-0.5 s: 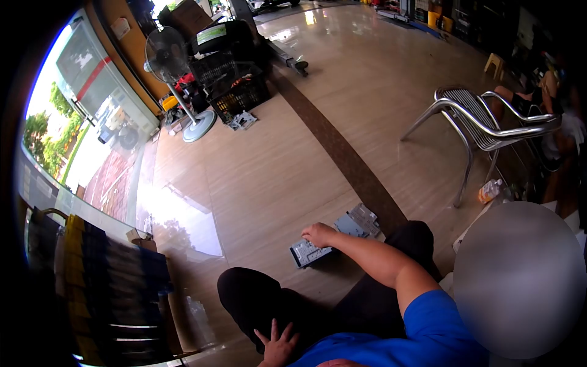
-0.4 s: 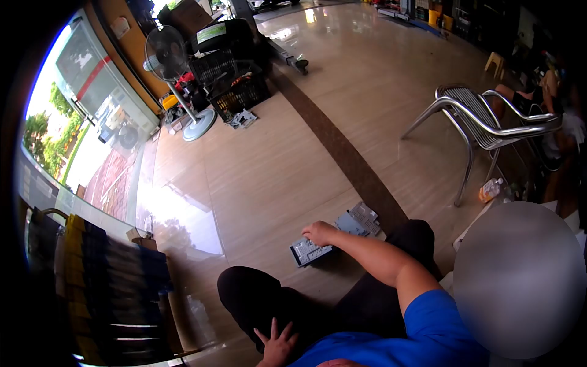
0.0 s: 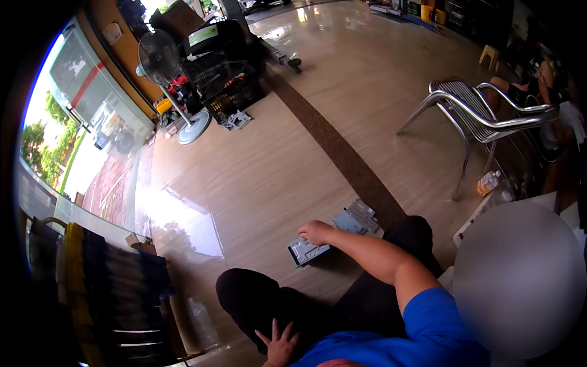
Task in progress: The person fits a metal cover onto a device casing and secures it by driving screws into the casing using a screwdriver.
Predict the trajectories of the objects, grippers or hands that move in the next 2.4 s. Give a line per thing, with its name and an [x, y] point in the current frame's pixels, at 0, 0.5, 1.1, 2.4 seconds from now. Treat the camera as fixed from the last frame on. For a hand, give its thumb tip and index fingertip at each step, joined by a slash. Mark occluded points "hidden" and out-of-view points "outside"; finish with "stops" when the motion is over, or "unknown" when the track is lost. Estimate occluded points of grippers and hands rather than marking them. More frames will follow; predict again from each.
left hand: [295, 340]/[298, 333] [293, 342]/[297, 334] [270, 289]/[269, 275] [269, 235]/[264, 227]

